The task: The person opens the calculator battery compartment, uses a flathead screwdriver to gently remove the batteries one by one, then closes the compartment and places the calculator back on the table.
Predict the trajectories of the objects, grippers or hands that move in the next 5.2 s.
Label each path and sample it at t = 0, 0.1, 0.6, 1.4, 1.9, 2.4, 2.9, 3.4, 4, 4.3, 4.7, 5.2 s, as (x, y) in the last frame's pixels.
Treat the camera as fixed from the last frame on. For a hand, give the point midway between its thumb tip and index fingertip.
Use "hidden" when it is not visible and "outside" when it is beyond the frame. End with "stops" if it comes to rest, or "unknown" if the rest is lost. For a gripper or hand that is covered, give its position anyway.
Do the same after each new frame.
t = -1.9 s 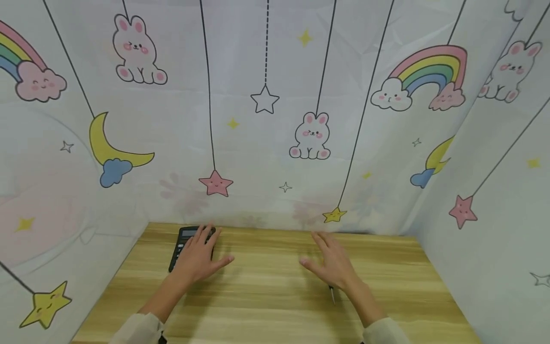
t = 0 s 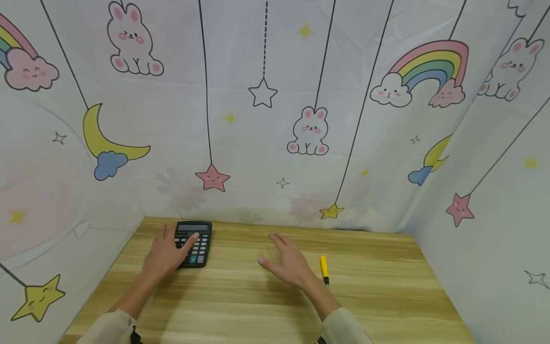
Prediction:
black desktop calculator: (193, 245) (193, 245) (193, 245) (193, 245) (193, 245) (183, 240) (183, 239) (187, 242) (187, 250) (190, 253) (194, 255) (197, 253)
left hand: (183, 228) (180, 228) (171, 227) (171, 228) (170, 225) (173, 225) (174, 226) (174, 226) (176, 228) (178, 230) (182, 230) (191, 229)
right hand: (259, 244) (258, 244) (245, 241) (225, 242) (212, 244) (204, 247) (202, 246) (202, 245) (208, 246) (210, 246) (215, 244) (225, 242)

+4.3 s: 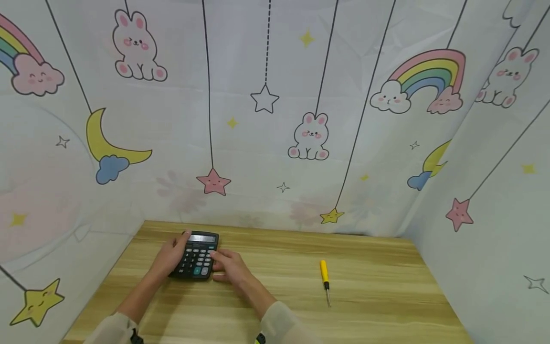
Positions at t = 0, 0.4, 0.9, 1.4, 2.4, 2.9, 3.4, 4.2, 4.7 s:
black desktop calculator: (197, 255) (200, 257) (209, 254) (217, 251) (242, 248) (254, 249) (260, 252) (267, 255) (271, 263)
left hand: (179, 234) (183, 234) (192, 233) (202, 233) (225, 230) (235, 233) (241, 235) (247, 237) (251, 245)
right hand: (210, 250) (215, 248) (225, 246) (236, 243) (261, 241) (272, 242) (279, 244) (286, 247) (289, 255)

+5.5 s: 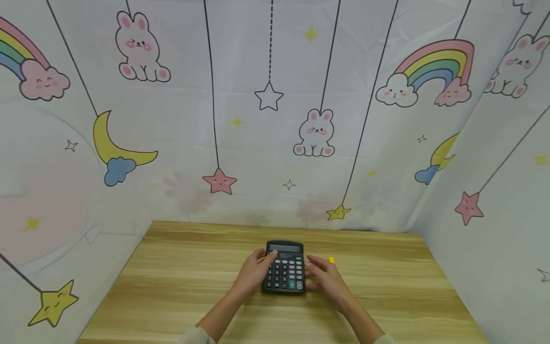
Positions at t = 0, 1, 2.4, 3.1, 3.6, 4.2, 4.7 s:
left hand: (265, 247) (266, 250) (265, 258) (266, 260) (263, 263) stops

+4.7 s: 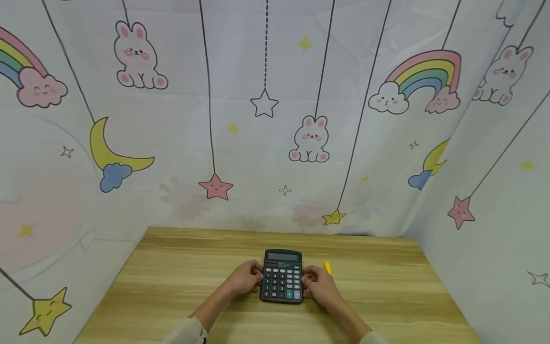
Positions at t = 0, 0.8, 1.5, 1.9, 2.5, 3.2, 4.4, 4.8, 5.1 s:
black desktop calculator: (282, 276) (282, 275) (281, 276) (282, 276) (283, 272) (286, 261) (288, 254) stops
left hand: (259, 271) (259, 272) (259, 271) (259, 271) (261, 266) (265, 253) (267, 240) stops
right hand: (296, 272) (295, 273) (295, 274) (296, 273) (298, 268) (300, 256) (302, 250) stops

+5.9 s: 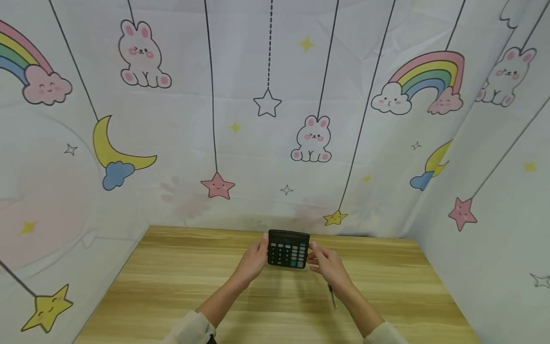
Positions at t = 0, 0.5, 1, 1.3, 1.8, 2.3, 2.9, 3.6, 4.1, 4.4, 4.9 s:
black desktop calculator: (288, 248) (287, 249) (288, 249) (287, 249) (287, 247) (287, 246) (287, 252) (286, 258) (286, 262) (286, 262) (283, 265)
left hand: (264, 245) (263, 240) (262, 238) (263, 243) (261, 239) (260, 241) (263, 248) (265, 249) (266, 255) (265, 258) (264, 260)
right hand: (305, 243) (304, 243) (305, 244) (305, 243) (305, 243) (304, 243) (301, 247) (298, 252) (298, 257) (297, 259) (296, 264)

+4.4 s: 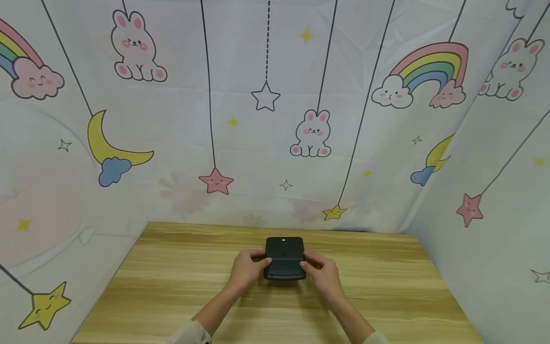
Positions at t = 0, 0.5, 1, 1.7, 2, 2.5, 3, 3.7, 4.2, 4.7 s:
black desktop calculator: (284, 258) (281, 261) (279, 266) (278, 271) stops
left hand: (264, 254) (262, 256) (260, 261) (260, 266) (259, 267) (259, 264) (273, 263) (276, 266) stops
right hand: (296, 255) (294, 260) (292, 264) (290, 269) (290, 270) (291, 269) (287, 263) (277, 266) (272, 269) (272, 272)

